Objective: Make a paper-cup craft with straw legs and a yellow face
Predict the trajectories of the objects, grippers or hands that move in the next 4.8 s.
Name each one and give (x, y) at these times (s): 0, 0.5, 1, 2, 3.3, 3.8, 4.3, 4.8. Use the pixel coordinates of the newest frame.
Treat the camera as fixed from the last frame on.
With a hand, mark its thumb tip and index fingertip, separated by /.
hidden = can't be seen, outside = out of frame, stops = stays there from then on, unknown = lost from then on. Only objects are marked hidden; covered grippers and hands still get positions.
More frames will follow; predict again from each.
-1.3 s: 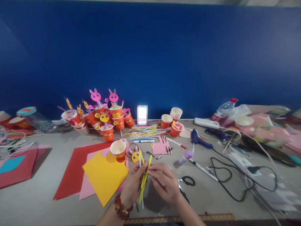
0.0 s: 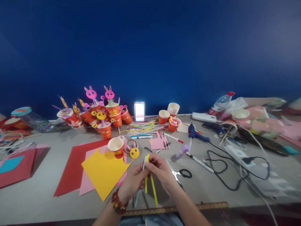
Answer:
pale blue straw: (140, 181) (139, 183) (139, 185) (144, 177) (142, 185) (140, 189) (139, 182) (138, 177)
yellow strip: (146, 175) (148, 172) (148, 170) (153, 165) (153, 164) (150, 168) (145, 175) (138, 161)
yellow strip: (152, 181) (152, 173) (152, 174) (152, 171) (154, 167) (151, 172) (148, 176) (141, 168)
left hand: (152, 166)/(150, 173) (150, 168)/(149, 173) (149, 168)/(151, 177) (153, 172)/(155, 180) (151, 172)/(155, 178) (150, 170)/(155, 177) (151, 168)/(151, 176) (143, 158)/(145, 164)
right hand: (145, 163)/(146, 165) (150, 157)/(151, 160) (152, 155)/(152, 160) (156, 153)/(155, 158) (155, 153)/(156, 157) (154, 153)/(155, 157) (147, 158)/(148, 164) (150, 128)/(151, 125)

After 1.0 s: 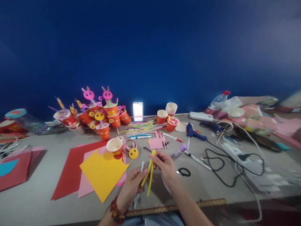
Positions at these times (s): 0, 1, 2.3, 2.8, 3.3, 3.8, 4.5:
pale blue straw: (139, 185) (143, 177) (142, 185) (140, 189) (139, 181) (137, 177) (137, 177)
yellow strip: (148, 169) (152, 164) (152, 163) (150, 167) (144, 174) (138, 161) (137, 161)
yellow strip: (151, 173) (152, 171) (153, 167) (150, 172) (148, 175) (140, 168) (140, 167)
left hand: (148, 168)/(151, 176) (152, 172)/(154, 179) (150, 171)/(154, 178) (149, 169)/(154, 176) (150, 167)/(150, 176) (142, 158)/(145, 164) (141, 158)/(145, 163)
right hand: (151, 155)/(151, 160) (155, 153)/(154, 157) (154, 152)/(155, 157) (153, 152)/(154, 157) (146, 157)/(147, 163) (148, 128)/(150, 125) (149, 122)/(150, 121)

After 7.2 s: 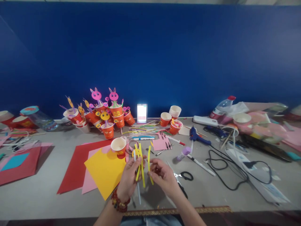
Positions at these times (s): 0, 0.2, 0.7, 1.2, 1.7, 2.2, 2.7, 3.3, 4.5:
pale blue straw: (137, 178) (137, 180) (140, 185) (143, 139) (141, 170) (141, 178) (141, 178) (140, 177) (143, 175)
yellow strip: (138, 161) (138, 160) (141, 157) (140, 134) (140, 137) stops
yellow strip: (142, 165) (142, 166) (145, 166) (165, 152) (150, 162) (150, 165) (148, 165) (145, 162) (147, 177)
yellow strip: (149, 164) (146, 183) (134, 178) (160, 167) (158, 163) (153, 167) (152, 167) (148, 163) (155, 158)
left hand: (142, 157)/(145, 159) (142, 156)/(146, 158) (146, 161)/(149, 163) (153, 141)/(150, 135) (151, 156)/(151, 160) (150, 159)/(149, 156) (151, 158)/(151, 160) (148, 157)/(147, 160) (148, 171)/(151, 168)
right hand: (149, 172)/(148, 165) (153, 172)/(147, 172) (147, 178)/(140, 176) (166, 161)/(168, 165) (158, 167)/(159, 172) (152, 166)/(155, 177) (151, 166)/(156, 177) (149, 172)/(152, 185) (152, 169)/(151, 174)

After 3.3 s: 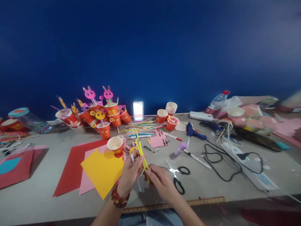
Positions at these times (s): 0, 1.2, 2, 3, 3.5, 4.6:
pale blue straw: (136, 175) (140, 172) (140, 175) (139, 176) (140, 180) (136, 187)
yellow strip: (142, 159) (144, 174) (143, 178) (143, 184) (143, 194) (139, 204)
yellow strip: (145, 161) (151, 155) (143, 156) (147, 157) (143, 161) (143, 171)
left hand: (144, 154)/(144, 157) (145, 168)/(148, 165) (145, 171)/(145, 177) (145, 172)/(143, 181) (146, 177)/(143, 186) (144, 183)/(140, 195)
right hand: (146, 170)/(149, 181) (149, 166)/(148, 171) (146, 170)/(147, 171) (150, 174)/(149, 174) (149, 179)/(148, 177) (146, 184)/(148, 186)

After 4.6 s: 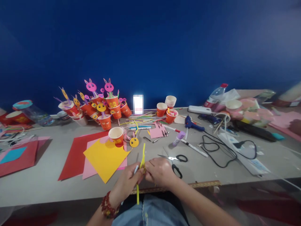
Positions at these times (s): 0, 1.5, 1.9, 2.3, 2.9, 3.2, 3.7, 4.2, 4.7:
pale blue straw: (136, 170) (122, 163) (129, 172) (133, 177) (135, 176) (137, 177) (135, 179) (137, 174) (142, 186)
yellow strip: (139, 185) (130, 156) (124, 152) (129, 154) (134, 162) (135, 166) (129, 168) (134, 162) (135, 185)
yellow strip: (143, 157) (129, 150) (143, 164) (144, 166) (146, 168) (144, 171) (145, 170) (147, 160) (138, 181)
left hand: (144, 167)/(139, 177) (132, 153)/(134, 157) (134, 159)/(134, 159) (144, 164)/(142, 169) (145, 168)/(146, 170) (145, 168)/(147, 172) (143, 170)/(144, 169) (146, 166)/(147, 172) (145, 172)/(149, 169)
right hand: (145, 169)/(147, 171) (143, 175)/(144, 186) (148, 170)/(144, 179) (148, 170)/(149, 180) (149, 172)/(149, 180) (149, 172)/(153, 182) (150, 170)/(154, 180) (153, 171)/(152, 180) (150, 169)/(153, 178)

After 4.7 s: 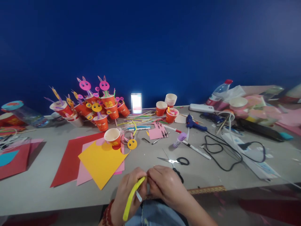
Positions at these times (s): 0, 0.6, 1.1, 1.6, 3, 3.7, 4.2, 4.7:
pale blue straw: (139, 196) (132, 174) (128, 187) (131, 182) (134, 182) (141, 190) (137, 185) (136, 190)
yellow strip: (131, 196) (127, 205) (111, 178) (120, 170) (128, 166) (154, 196) (158, 182) (129, 157)
yellow strip: (134, 191) (132, 209) (130, 179) (136, 170) (154, 157) (151, 163) (154, 165) (145, 158)
left hand: (143, 180)/(147, 177) (143, 187)/(145, 191) (137, 177)/(134, 183) (142, 174)/(142, 173) (147, 174)/(146, 180) (147, 183)/(150, 182) (144, 183)/(146, 184) (142, 167)/(141, 173)
right hand: (148, 176)/(151, 186) (151, 182)/(152, 190) (156, 174)/(158, 184) (150, 186)/(151, 192) (153, 175)/(147, 175) (154, 175)/(153, 184) (159, 164)/(158, 169) (162, 162)/(163, 169)

